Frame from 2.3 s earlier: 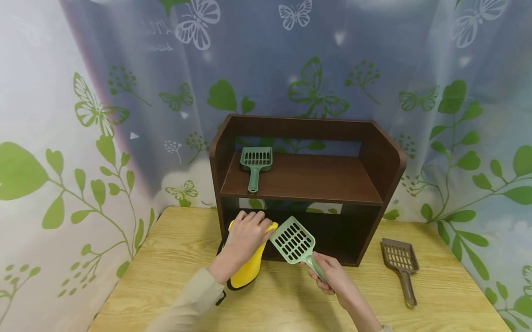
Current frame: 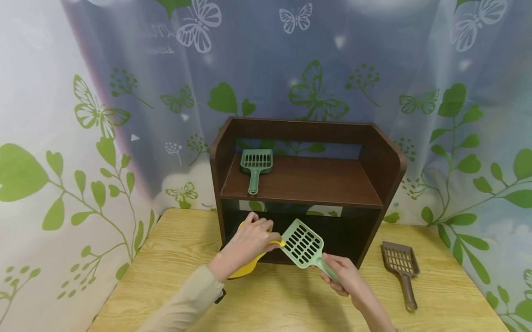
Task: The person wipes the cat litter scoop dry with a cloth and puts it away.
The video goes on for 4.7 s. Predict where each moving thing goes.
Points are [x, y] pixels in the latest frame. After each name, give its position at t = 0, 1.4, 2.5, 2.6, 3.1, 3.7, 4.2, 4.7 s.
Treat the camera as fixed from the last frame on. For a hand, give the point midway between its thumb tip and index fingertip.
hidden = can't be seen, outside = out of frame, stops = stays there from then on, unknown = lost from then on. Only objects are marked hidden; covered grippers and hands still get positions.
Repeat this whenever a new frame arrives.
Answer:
yellow cloth with black trim: [248, 266] [262, 265] [259, 267] [255, 267] [249, 265] [249, 266] [248, 266] [260, 272]
light green litter scoop: [308, 249] [293, 253] [293, 254] [291, 260] [287, 276] [288, 279] [300, 273] [305, 254]
left hand: [280, 240] [278, 216] [277, 220] [279, 221] [293, 244] [293, 248] [278, 234] [280, 231]
right hand: [314, 255] [302, 260] [304, 261] [304, 264] [303, 270] [304, 273] [316, 271] [317, 258]

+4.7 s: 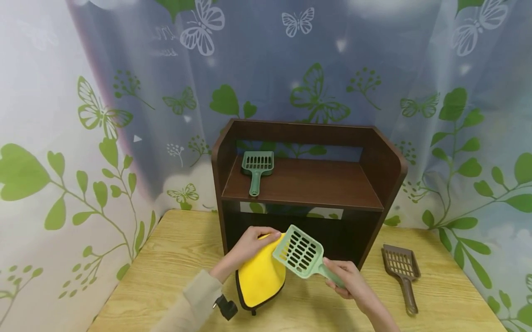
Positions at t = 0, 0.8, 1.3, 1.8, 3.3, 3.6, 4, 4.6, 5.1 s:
yellow cloth with black trim: [260, 274] [276, 259] [281, 264] [289, 275] [262, 268] [262, 266] [258, 268] [257, 272] [255, 272]
light green litter scoop: [305, 256] [306, 245] [303, 245] [308, 234] [297, 262] [305, 256] [319, 250] [334, 205] [322, 172]
left hand: [281, 233] [275, 218] [279, 222] [287, 232] [285, 224] [282, 228] [278, 235] [276, 240] [274, 241]
right hand: [318, 260] [311, 256] [302, 256] [307, 245] [312, 275] [317, 270] [328, 263] [342, 220] [324, 189]

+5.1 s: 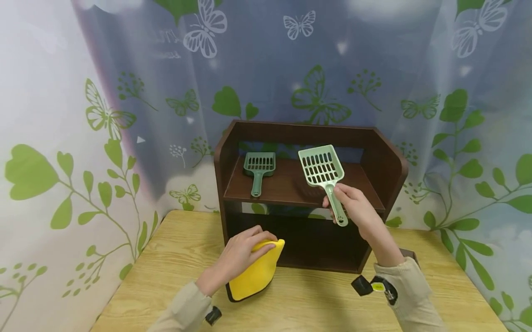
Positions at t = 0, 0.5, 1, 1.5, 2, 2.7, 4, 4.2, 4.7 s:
light green litter scoop: [323, 172] [308, 165] [302, 170] stops
brown litter scoop: [411, 256] [411, 256] [411, 256] [411, 256] [411, 256] [411, 256] [405, 272] stops
right hand: [325, 190] [305, 178] [300, 178] [307, 176] [333, 174] [385, 218] [398, 283] [397, 282] [402, 278]

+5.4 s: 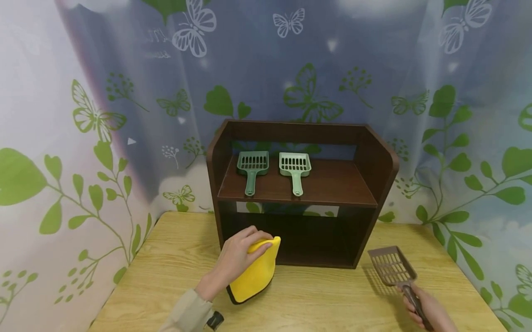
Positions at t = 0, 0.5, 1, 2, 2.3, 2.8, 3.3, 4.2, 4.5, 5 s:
yellow cloth with black trim: [254, 271] [256, 271] [257, 272] [261, 261] [259, 234] [254, 234] [247, 235] [259, 267] [249, 236] [262, 233]
brown litter scoop: [396, 272] [385, 283] [356, 286] [293, 258] [298, 259] [293, 258] [289, 256] [295, 250] [295, 251] [302, 251]
left hand: [272, 240] [274, 240] [275, 241] [285, 228] [297, 244] [291, 242] [280, 230] [280, 224] [288, 231] [301, 245]
right hand: [394, 281] [387, 291] [361, 294] [300, 264] [296, 259] [294, 261] [296, 262] [300, 257] [296, 258] [302, 255]

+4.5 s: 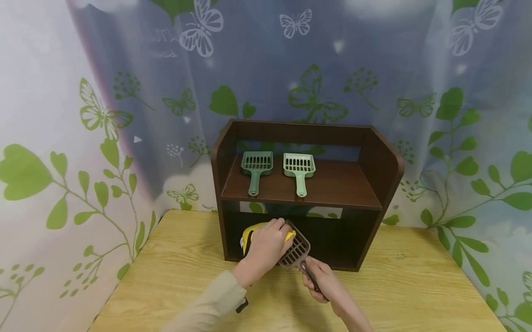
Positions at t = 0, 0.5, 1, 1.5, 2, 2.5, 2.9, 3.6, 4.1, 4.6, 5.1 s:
yellow cloth with black trim: [252, 236] [265, 233] [269, 232] [246, 228] [257, 264] [264, 268] [262, 265] [253, 273] [253, 270] [248, 266] [248, 263]
brown litter scoop: [298, 252] [305, 252] [304, 248] [305, 250] [304, 247] [296, 248] [287, 258] [301, 249] [289, 262] [282, 276] [284, 274]
left hand: [290, 232] [303, 246] [295, 256] [280, 237] [269, 225] [270, 222] [278, 218] [271, 230] [276, 229] [289, 243] [287, 241]
right hand: [299, 259] [304, 256] [309, 256] [312, 258] [312, 256] [304, 258] [298, 268] [309, 258] [302, 269] stops

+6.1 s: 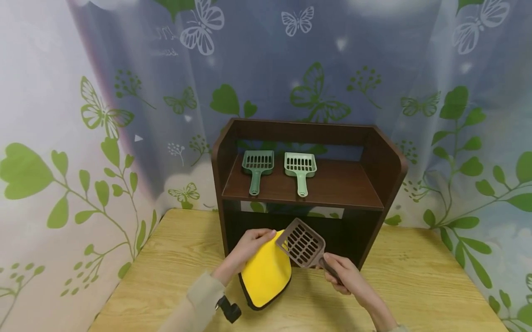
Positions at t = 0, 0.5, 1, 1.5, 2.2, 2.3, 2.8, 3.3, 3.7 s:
yellow cloth with black trim: [266, 271] [273, 260] [281, 261] [292, 274] [273, 260] [273, 260] [269, 260] [263, 261] [264, 264]
brown litter scoop: [307, 249] [307, 243] [300, 245] [307, 234] [300, 246] [302, 247] [318, 250] [341, 243] [346, 232]
left hand: [277, 230] [274, 220] [276, 222] [286, 234] [273, 218] [274, 218] [277, 221] [276, 225] [277, 228]
right hand: [318, 257] [311, 255] [302, 257] [305, 245] [305, 261] [307, 261] [326, 261] [349, 253] [356, 244]

